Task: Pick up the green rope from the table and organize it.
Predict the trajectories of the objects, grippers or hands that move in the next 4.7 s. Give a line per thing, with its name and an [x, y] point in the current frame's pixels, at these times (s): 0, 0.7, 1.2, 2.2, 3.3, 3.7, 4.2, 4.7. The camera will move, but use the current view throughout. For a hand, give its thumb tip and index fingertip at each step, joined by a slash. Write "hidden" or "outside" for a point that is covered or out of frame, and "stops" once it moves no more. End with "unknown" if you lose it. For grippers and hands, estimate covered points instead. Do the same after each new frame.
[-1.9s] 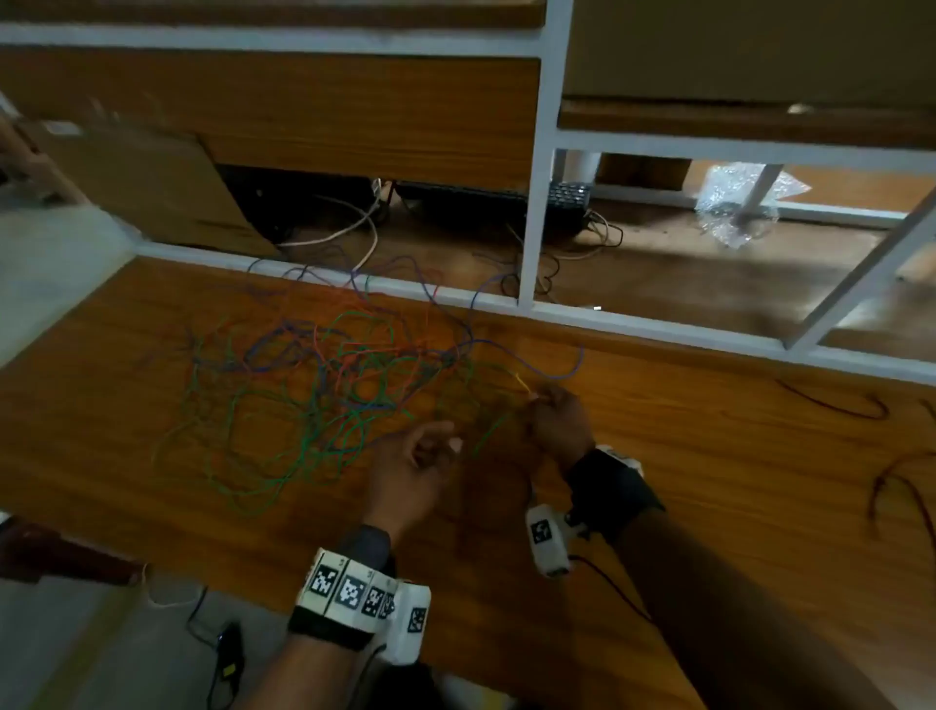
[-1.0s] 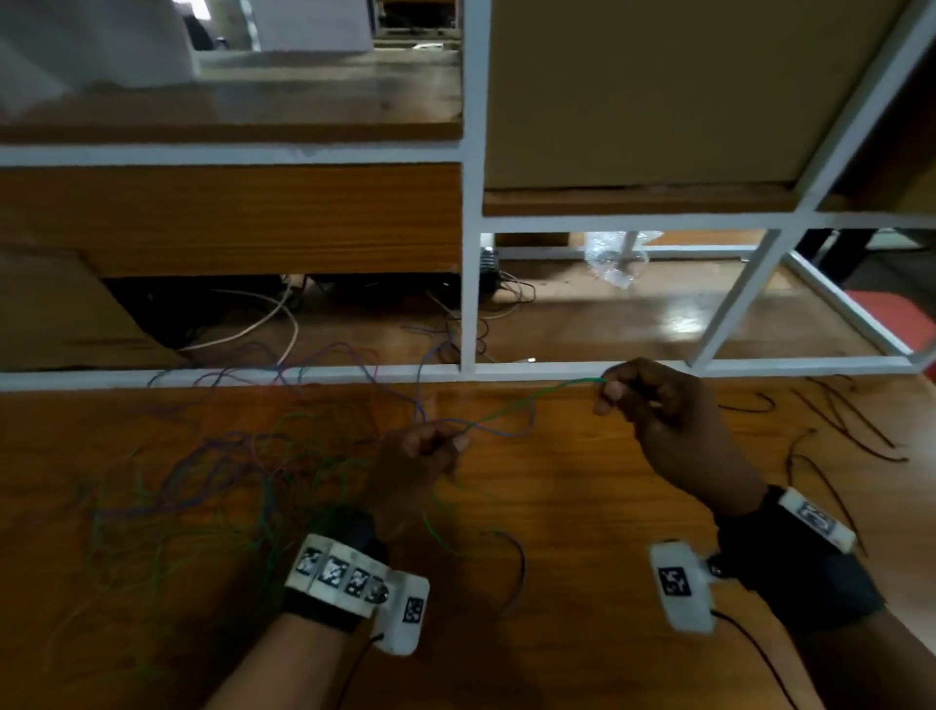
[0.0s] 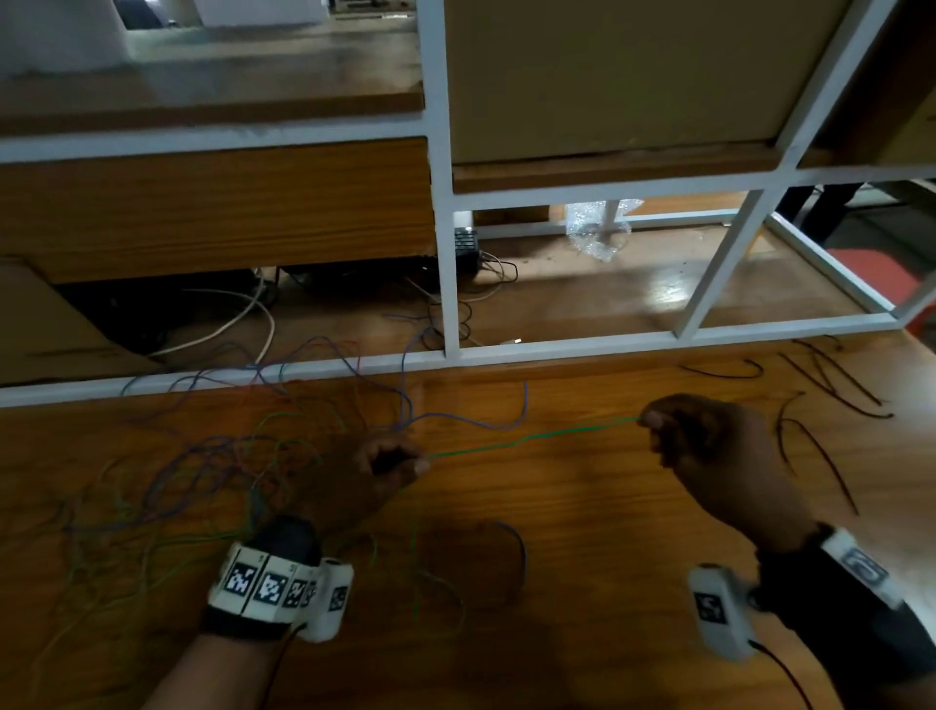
thin green rope: [526, 439] [498, 406] [492, 443] [418, 414] [383, 399] [384, 440] [369, 380] [322, 490]
left hand: [425, 461]/[425, 458] [460, 437]/[458, 439] [469, 441]/[472, 440] [378, 452]/[377, 442] [301, 482]/[300, 479] [334, 461]/[348, 445] [305, 481]/[313, 470] [287, 475]/[293, 466]
right hand: [658, 418]/[645, 426] [570, 389]/[554, 409] [501, 456]/[496, 413] [479, 417]/[444, 409] [510, 299]/[495, 292] [361, 529]/[359, 382] [427, 305]/[413, 312] [471, 409]/[478, 303]

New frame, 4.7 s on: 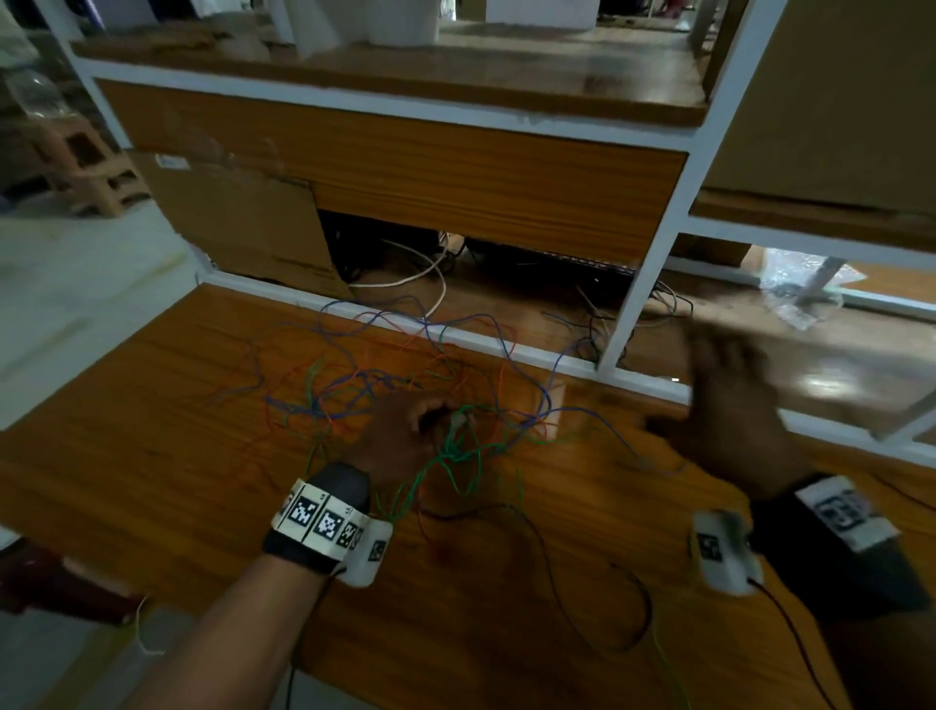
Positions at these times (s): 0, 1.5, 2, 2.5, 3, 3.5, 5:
thin green rope: [483, 447] [504, 368] [598, 371] [512, 400] [548, 374] [612, 349] [582, 424]
left hand: [460, 421]/[463, 416] [460, 381]/[430, 322] [442, 414]/[436, 426] [511, 383]/[515, 385] [501, 398]/[505, 388] [468, 379]/[477, 374] [563, 414]/[570, 415]
right hand: [640, 428]/[685, 328] [531, 357]/[527, 356] [816, 329]/[808, 329] [546, 424]/[522, 411] [616, 373]/[598, 366] [817, 310]/[796, 320] [571, 440]/[577, 391]

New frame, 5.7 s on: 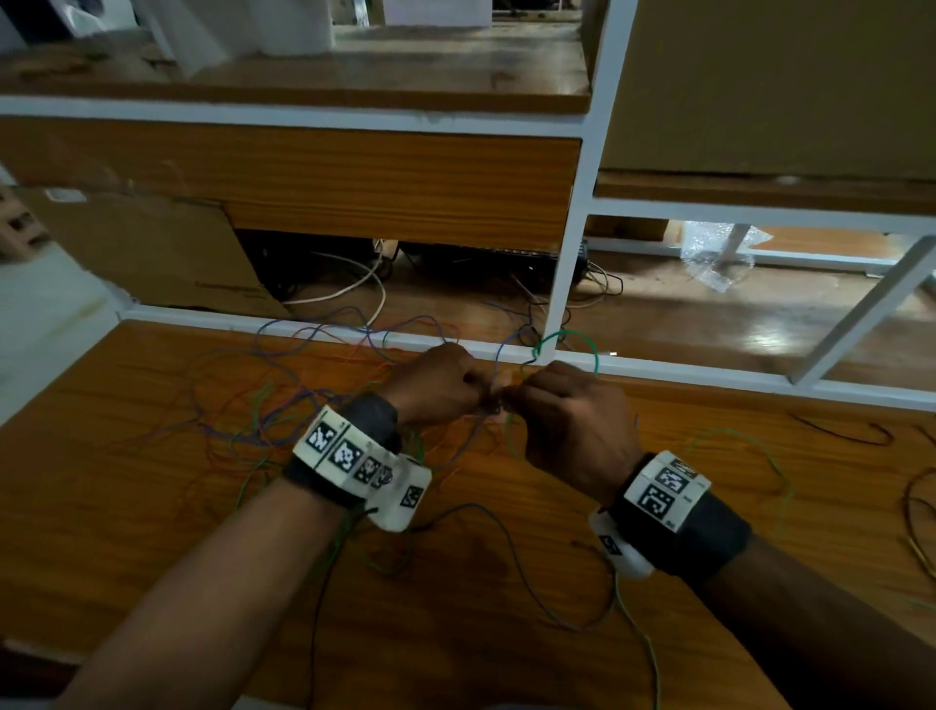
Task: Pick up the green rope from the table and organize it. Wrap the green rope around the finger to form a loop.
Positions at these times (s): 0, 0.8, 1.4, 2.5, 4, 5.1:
thin green rope: [534, 356] [523, 411] [530, 436] [544, 382] [645, 485] [788, 574]
left hand: [487, 388]/[479, 409] [422, 401]/[399, 424] [502, 419]/[487, 445] [485, 397]/[491, 410] [593, 451]/[584, 388] [738, 455]/[738, 457]
right hand: [537, 415]/[504, 400] [630, 434]/[617, 420] [550, 462]/[545, 410] [626, 405]/[588, 389] [675, 405]/[662, 418] [856, 671]/[847, 703]

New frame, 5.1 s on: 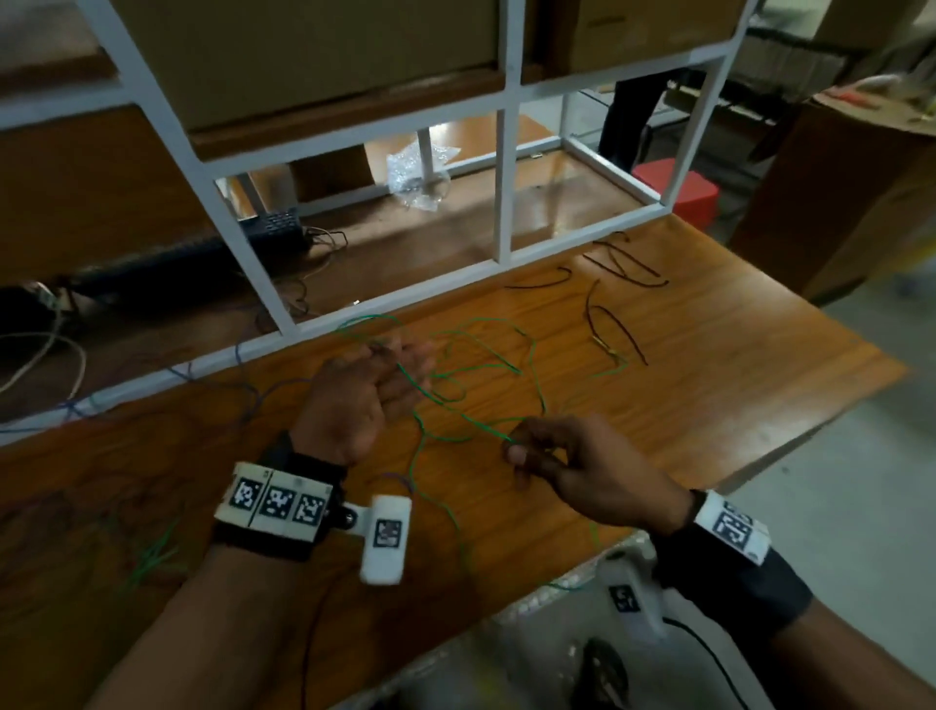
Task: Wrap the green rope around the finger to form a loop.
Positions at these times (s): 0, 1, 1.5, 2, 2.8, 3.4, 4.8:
thin green rope: [461, 410] [628, 338] [609, 412] [606, 431] [647, 348] [598, 402] [582, 387]
left hand: [397, 341]/[412, 341] [564, 332]/[570, 339] [587, 437]/[597, 433] [596, 375]/[574, 360] [634, 370]/[618, 378] [574, 396]/[571, 394] [553, 411]/[541, 399]
right hand: [510, 449]/[516, 473] [684, 335]/[708, 382] [650, 303]/[613, 293] [626, 433]/[600, 452] [723, 239]/[701, 221] [600, 402]/[583, 426] [563, 376]/[544, 374]

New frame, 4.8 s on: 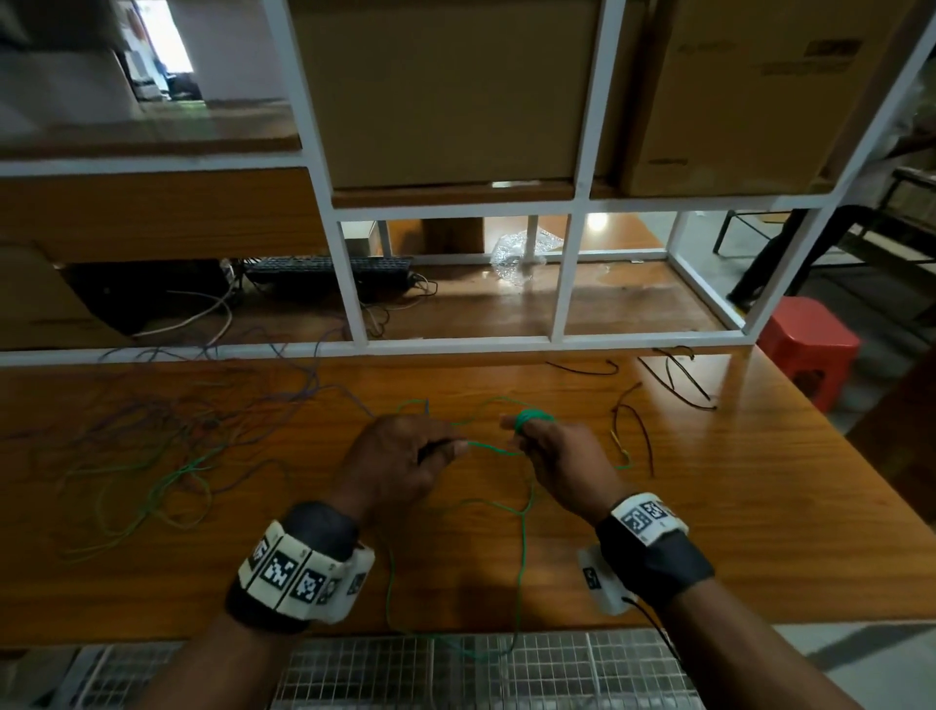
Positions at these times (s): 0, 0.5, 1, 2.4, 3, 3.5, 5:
thin green rope: [519, 447] [492, 447] [553, 343] [532, 363] [521, 375] [506, 430] [549, 403]
left hand: [463, 444]/[470, 437] [477, 363]/[478, 364] [495, 422]/[515, 435] [493, 383]/[511, 402] [460, 415]/[467, 410] [482, 401]/[491, 367] [478, 395]/[467, 387]
right hand: [518, 436]/[504, 430] [489, 451]/[463, 465] [587, 313]/[562, 288] [562, 326]/[529, 308] [522, 399]/[508, 385] [500, 402]/[496, 447] [554, 365]/[537, 384]

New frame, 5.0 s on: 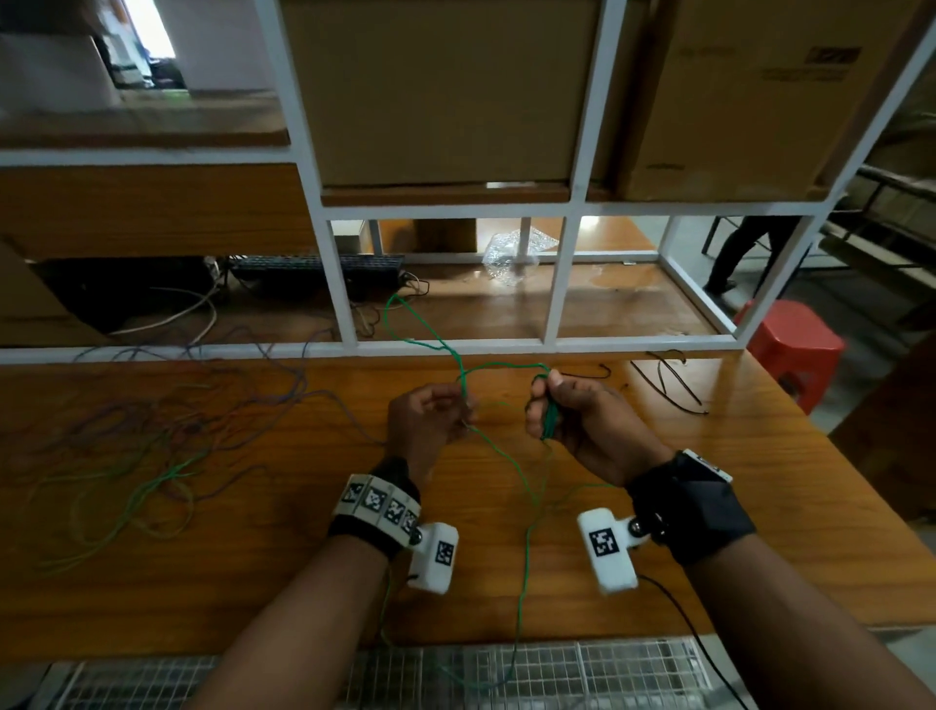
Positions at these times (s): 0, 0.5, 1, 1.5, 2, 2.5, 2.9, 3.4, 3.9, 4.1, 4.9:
thin green rope: [544, 413] [573, 404] [540, 416] [550, 353] [508, 416] [502, 436] [519, 445] [535, 437] [523, 434] [534, 438] [556, 392]
left hand: [472, 403]/[461, 395] [335, 437]/[351, 444] [500, 397]/[475, 364] [535, 432]/[541, 436] [479, 425]/[476, 387] [488, 402]/[491, 410] [499, 446]/[491, 460] [357, 350]/[366, 350] [510, 443]/[515, 382] [520, 426]/[525, 383] [530, 447]/[526, 481]
right hand: [551, 375]/[533, 394] [583, 368]/[572, 375] [548, 370]/[531, 384] [584, 322]/[558, 317] [504, 427]/[516, 448] [497, 449]/[514, 462] [521, 440]/[525, 461] [544, 408]/[541, 421] [532, 406]/[529, 417] [540, 406]/[536, 418] [587, 364]/[566, 358]

